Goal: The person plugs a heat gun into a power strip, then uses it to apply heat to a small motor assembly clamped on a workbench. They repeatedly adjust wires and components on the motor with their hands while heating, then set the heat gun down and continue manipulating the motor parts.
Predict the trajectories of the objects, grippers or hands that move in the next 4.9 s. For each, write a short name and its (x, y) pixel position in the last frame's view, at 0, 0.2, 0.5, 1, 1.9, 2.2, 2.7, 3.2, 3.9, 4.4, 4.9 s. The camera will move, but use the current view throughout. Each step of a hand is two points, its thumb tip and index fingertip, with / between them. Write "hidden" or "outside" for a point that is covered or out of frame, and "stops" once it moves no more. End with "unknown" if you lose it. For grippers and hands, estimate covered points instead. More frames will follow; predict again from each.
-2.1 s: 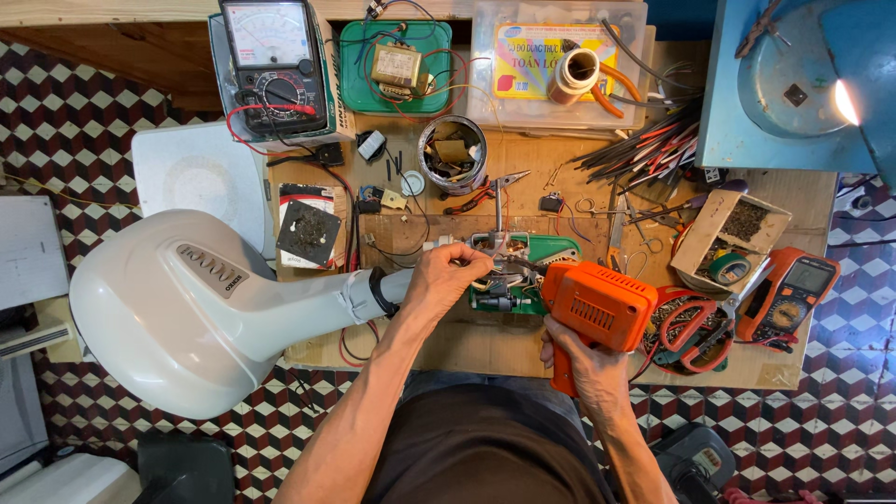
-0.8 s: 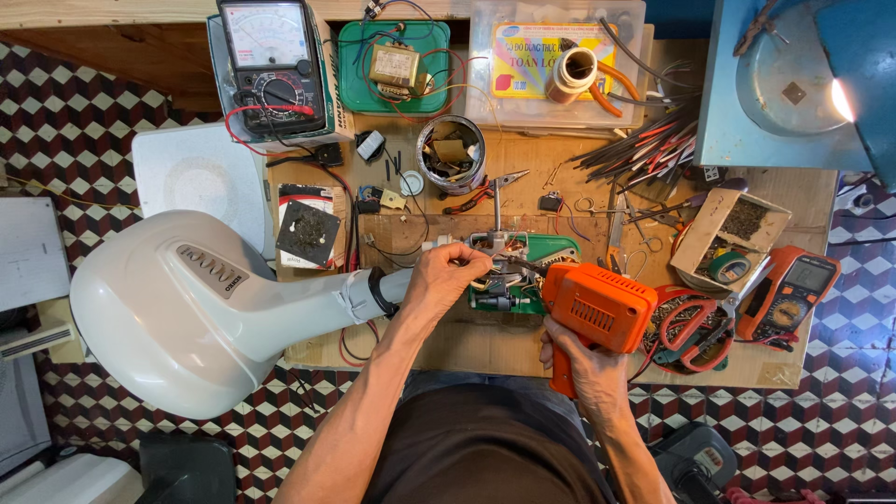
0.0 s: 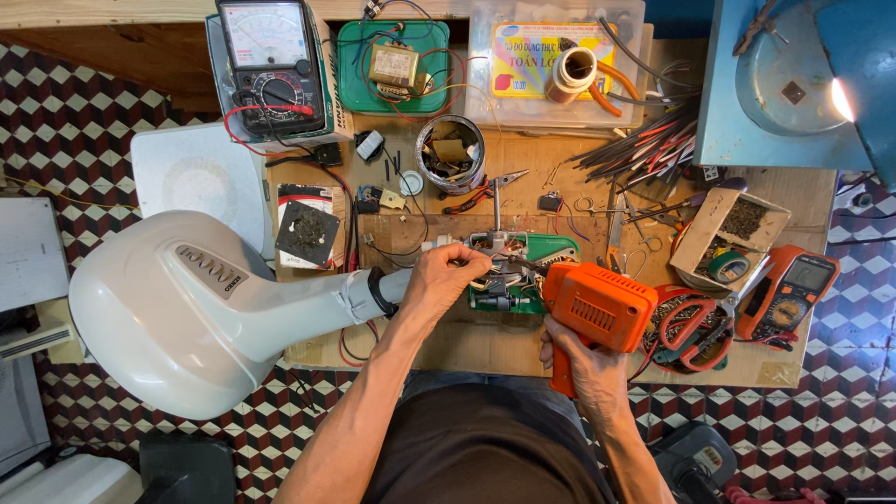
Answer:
orange soldering gun: (595, 308) (595, 308) (595, 309) (595, 308) (595, 305) (596, 305) (601, 307) (662, 356) (651, 384) (587, 318) (589, 315)
left hand: (488, 263)/(483, 266) (488, 264)/(483, 267) (489, 262)/(484, 267) (488, 261)/(486, 262) (487, 260)/(486, 261) (488, 260)/(486, 262) (488, 259)/(487, 259) (478, 251)/(481, 254) (470, 244)/(471, 254) (468, 246)/(467, 249) (468, 246)/(467, 248)
right hand: (552, 323)/(553, 317) (552, 325)/(553, 317) (552, 327)/(551, 319) (553, 325)/(552, 318) (551, 319)/(550, 309) (551, 320)/(550, 312) (556, 320)/(556, 308) (611, 357)/(602, 350) (595, 389)/(587, 375) (541, 330)/(546, 316) (542, 326)/(548, 312)

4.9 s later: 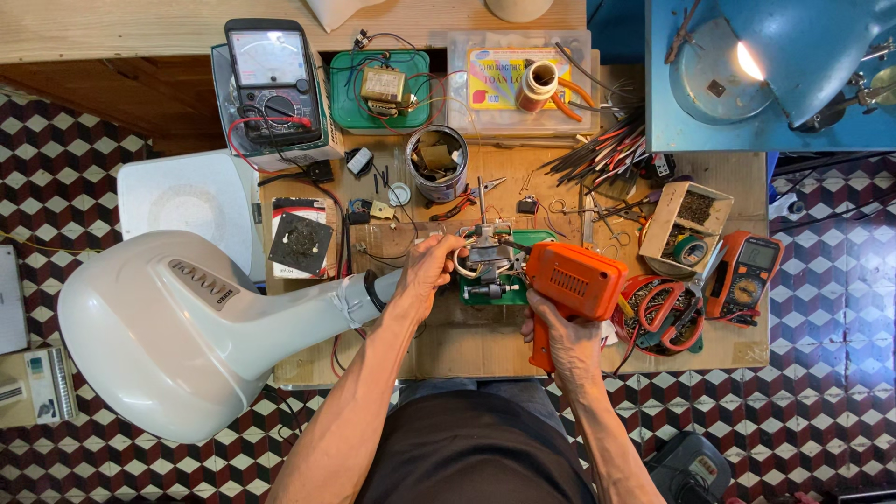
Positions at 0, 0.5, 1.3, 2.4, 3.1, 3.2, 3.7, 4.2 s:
orange soldering gun: (571, 283) (575, 281) (623, 322) (850, 330) (791, 256) (787, 254) stops
left hand: (459, 244)/(457, 248) (459, 243)/(458, 248) (459, 239)/(459, 245) (455, 267)/(449, 256) (459, 280)/(443, 266) (461, 281)/(446, 268) (471, 283)/(454, 272) (480, 282)/(464, 272)
right hand: (533, 295)/(536, 288) (537, 293)/(537, 286) (569, 329)/(567, 311) (783, 323)/(760, 306) (738, 250)/(732, 250) (735, 249)/(728, 249) stops

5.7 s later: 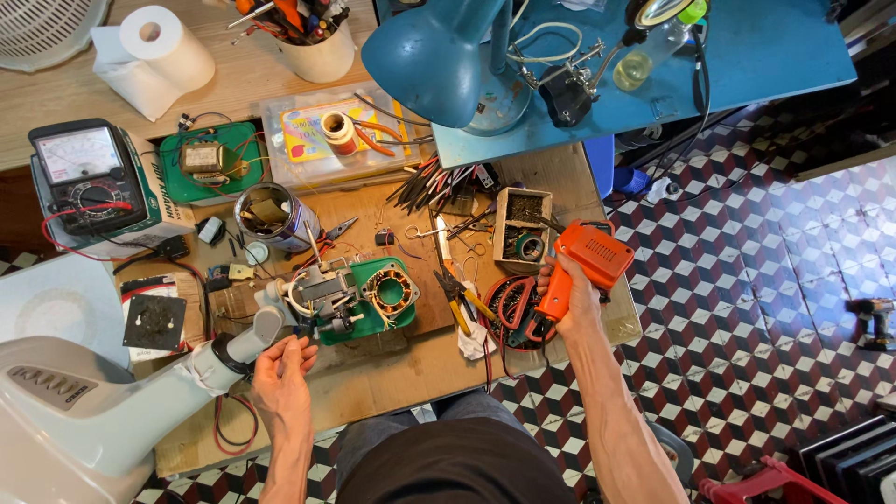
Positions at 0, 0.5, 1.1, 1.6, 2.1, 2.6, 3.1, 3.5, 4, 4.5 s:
orange soldering gun: (589, 258) (530, 304) (537, 309) (522, 323) stops
green and blue solder wire spool: hidden hidden hidden (254, 352) (177, 323) (220, 326) stops
left hand: (290, 343)/(294, 339) (291, 348)/(295, 344) (287, 350)/(292, 341) (164, 343)/(181, 333) (101, 311)/(122, 304) (132, 355)/(146, 348) (207, 342)/(214, 327) (285, 297)/(288, 293) (289, 298)/(292, 296) (284, 301)/(287, 301)
right hand: (562, 256)/(550, 258) (513, 308)/(498, 312) (517, 324)/(532, 342) (547, 370)/(580, 373) (513, 407)/(549, 410) (488, 412)/(523, 410) (416, 381)/(438, 365) (310, 273)/(312, 280) (328, 271)/(327, 286) (316, 266)/(330, 284)

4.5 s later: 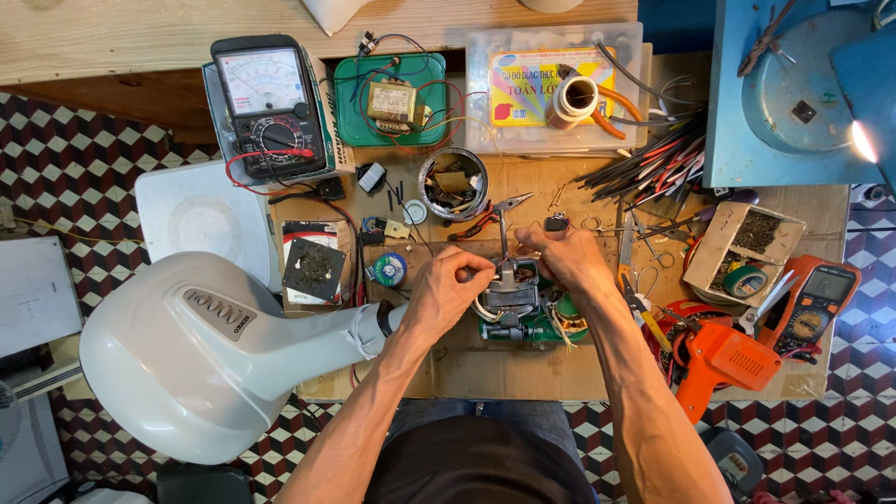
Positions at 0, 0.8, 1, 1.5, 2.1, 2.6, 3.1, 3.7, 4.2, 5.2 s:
short black insulating sleeve: hidden hidden hidden hidden hidden hidden hidden (403, 195) (498, 195) (506, 197)
thin copper motor lead wire: (512, 258) (535, 244) (542, 235) (535, 183) (555, 185) (546, 195) (538, 209) (527, 213) (509, 211) (510, 208)
left hand: (490, 275)/(487, 272) (499, 274)/(493, 270) (498, 273)/(491, 270) (419, 227)/(418, 214) (388, 196)/(381, 193) (383, 198)/(381, 200) (397, 176)/(390, 175) (390, 179)/(390, 178) (472, 175)/(480, 177) (497, 197)/(503, 197)
right hand: (521, 235)/(527, 256) (557, 231)/(547, 233) (572, 217)/(564, 213) (556, 198)/(553, 182) (554, 200)/(546, 193) (546, 211)/(544, 214) (545, 212)/(543, 217) (535, 221)/(534, 216) (515, 225)/(514, 219) (514, 218)/(513, 208)

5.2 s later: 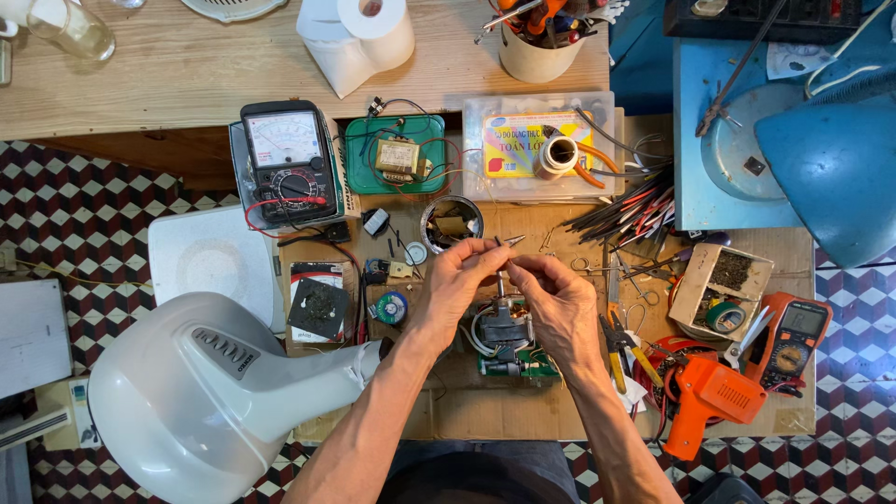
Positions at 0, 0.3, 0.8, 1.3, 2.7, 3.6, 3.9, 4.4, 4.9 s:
short black insulating sleeve: (505, 252) (520, 266) (525, 273) hidden hidden hidden hidden hidden hidden
thin copper motor lead wire: (510, 262) (527, 258) (563, 238) (555, 239) (553, 239) (536, 279) hidden hidden hidden
left hand: (498, 252)/(502, 252) (520, 276)/(515, 268) (521, 278)/(516, 278) (498, 291)/(499, 290) (497, 271)/(495, 258) (492, 249)/(495, 240) (393, 288)/(400, 280) (372, 288)/(372, 283) (435, 341)/(437, 347)
right hand: (514, 272)/(512, 262) (537, 270)/(534, 254) (602, 225)/(594, 240) (594, 225)/(590, 240) (585, 248)/(582, 235) (628, 315)/(640, 295) (613, 363)/(621, 342) (578, 382)/(588, 358) (580, 403)/(585, 378)

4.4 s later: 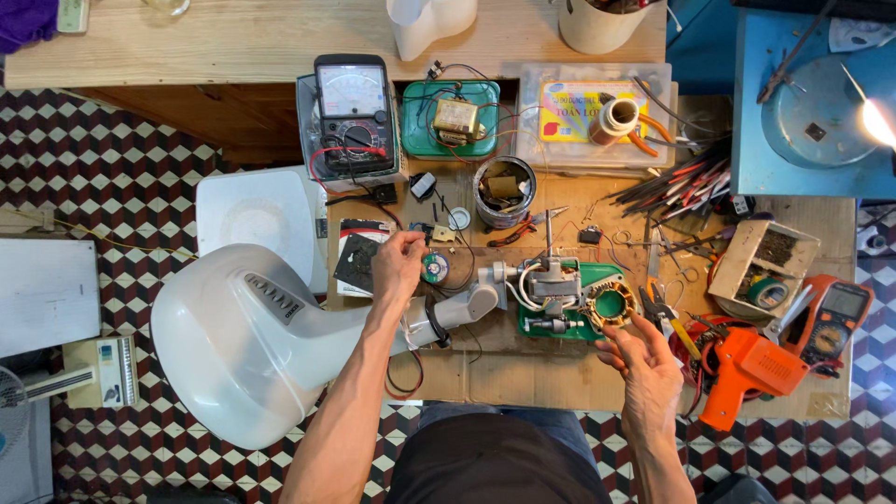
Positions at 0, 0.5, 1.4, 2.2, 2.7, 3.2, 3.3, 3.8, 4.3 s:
left hand: (420, 238)/(419, 235) (487, 283)/(486, 292) (541, 296)/(535, 291) (527, 298)/(523, 295) (531, 295)/(529, 293) (532, 287)/(529, 285) (530, 285)/(527, 283) (525, 285)/(524, 283) (520, 283)/(520, 280)
right hand: (625, 333)/(632, 315) (629, 350)/(630, 332) (650, 348)/(633, 326) (647, 324)/(632, 311) (645, 323)/(634, 309) (647, 318)/(636, 305) (647, 318)/(636, 306) (623, 323)/(619, 318) (606, 333)/(620, 324)

